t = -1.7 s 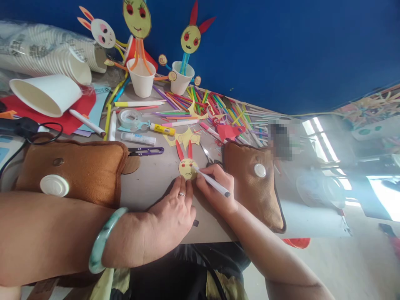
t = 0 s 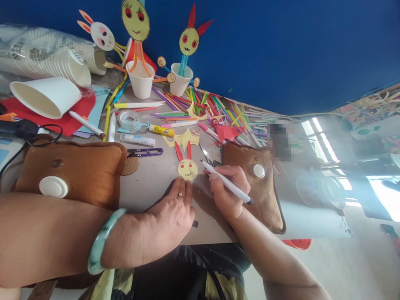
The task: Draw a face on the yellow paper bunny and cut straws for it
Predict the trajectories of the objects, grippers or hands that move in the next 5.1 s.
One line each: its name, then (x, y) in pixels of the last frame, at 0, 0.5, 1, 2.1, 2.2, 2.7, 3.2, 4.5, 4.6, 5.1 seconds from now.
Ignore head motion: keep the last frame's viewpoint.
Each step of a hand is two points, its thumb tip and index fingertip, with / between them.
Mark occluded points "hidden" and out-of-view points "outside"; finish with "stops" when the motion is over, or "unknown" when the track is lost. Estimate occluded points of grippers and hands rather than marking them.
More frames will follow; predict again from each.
white marker pen with black tip: (227, 182) (228, 181) (227, 181) (224, 182) (224, 182) (215, 180) (209, 182) stops
right hand: (213, 173)/(215, 171) (216, 171)/(219, 170) (214, 173)/(217, 171) (212, 173)/(213, 173) (213, 173)/(213, 173) (203, 174)/(205, 173) (198, 176)/(198, 175) stops

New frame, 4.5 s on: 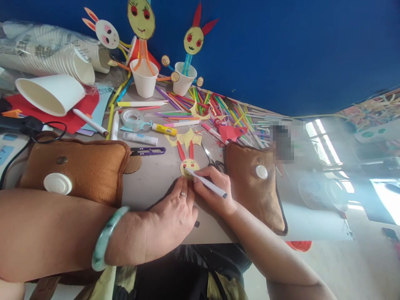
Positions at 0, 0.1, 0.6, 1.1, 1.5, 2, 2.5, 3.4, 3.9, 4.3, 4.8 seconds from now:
white marker pen with black tip: (208, 183) (208, 183) (210, 183) (209, 182) (213, 182) (220, 182) (212, 181) stops
right hand: (196, 178)/(196, 176) (196, 177)/(197, 177) (198, 176)/(199, 176) (197, 176)/(198, 176) (200, 175)/(202, 175) (207, 175)/(209, 174) (200, 175)/(200, 175) stops

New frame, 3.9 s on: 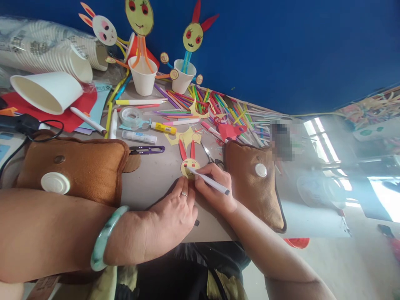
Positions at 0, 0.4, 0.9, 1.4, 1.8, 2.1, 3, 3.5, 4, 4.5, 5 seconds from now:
white marker pen with black tip: (209, 181) (209, 180) (210, 181) (211, 180) (210, 181) (217, 180) stops
right hand: (198, 175)/(198, 175) (198, 174)/(199, 175) (198, 175)/(199, 176) (199, 174)/(199, 175) (198, 175)/(199, 175) (205, 172)/(205, 173) stops

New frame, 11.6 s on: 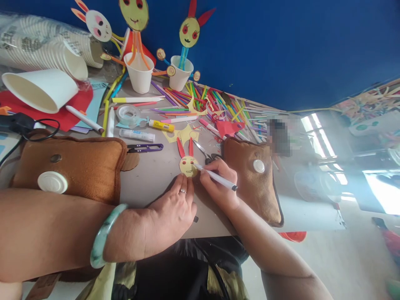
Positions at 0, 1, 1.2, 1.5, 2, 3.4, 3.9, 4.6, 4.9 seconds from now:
white marker pen with black tip: (216, 177) (226, 179) (231, 180) (236, 177) (219, 174) (219, 179) (211, 176) (209, 176) (212, 177)
right hand: (203, 169)/(205, 172) (213, 172)/(215, 169) (218, 173)/(222, 169) (222, 169)/(227, 168) (208, 169)/(210, 171) (206, 172)/(208, 174) (199, 171)/(201, 172) (196, 171)/(198, 172) (200, 171)/(201, 172)

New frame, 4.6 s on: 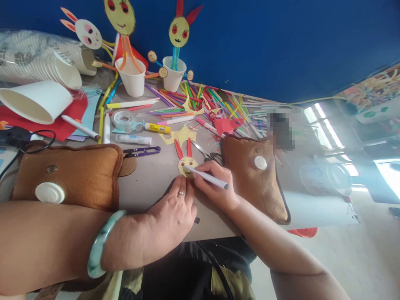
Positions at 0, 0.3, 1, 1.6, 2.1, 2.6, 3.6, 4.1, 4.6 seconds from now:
white marker pen with black tip: (208, 177) (211, 177) (208, 176) (215, 177) (229, 179) (231, 179) (238, 172) (238, 167) (263, 179)
small black marker cap: (197, 220) (197, 220) (197, 220) (197, 220) (197, 220) (197, 220) (197, 220) (197, 220) (206, 201)
left hand: (186, 211)/(188, 194) (186, 212)/(188, 195) (186, 211)/(188, 195) (186, 212)/(187, 196) (185, 212)/(185, 197) (184, 212)/(186, 198) (186, 206)/(185, 195) (187, 208)/(183, 197) (206, 206)/(193, 198)
right hand: (195, 172)/(197, 173) (198, 172)/(200, 173) (197, 172)/(199, 173) (202, 171)/(205, 171) (213, 172)/(219, 171) (215, 172)/(220, 171) (223, 163)/(228, 166) (227, 159)/(230, 161) (252, 175)/(254, 177)

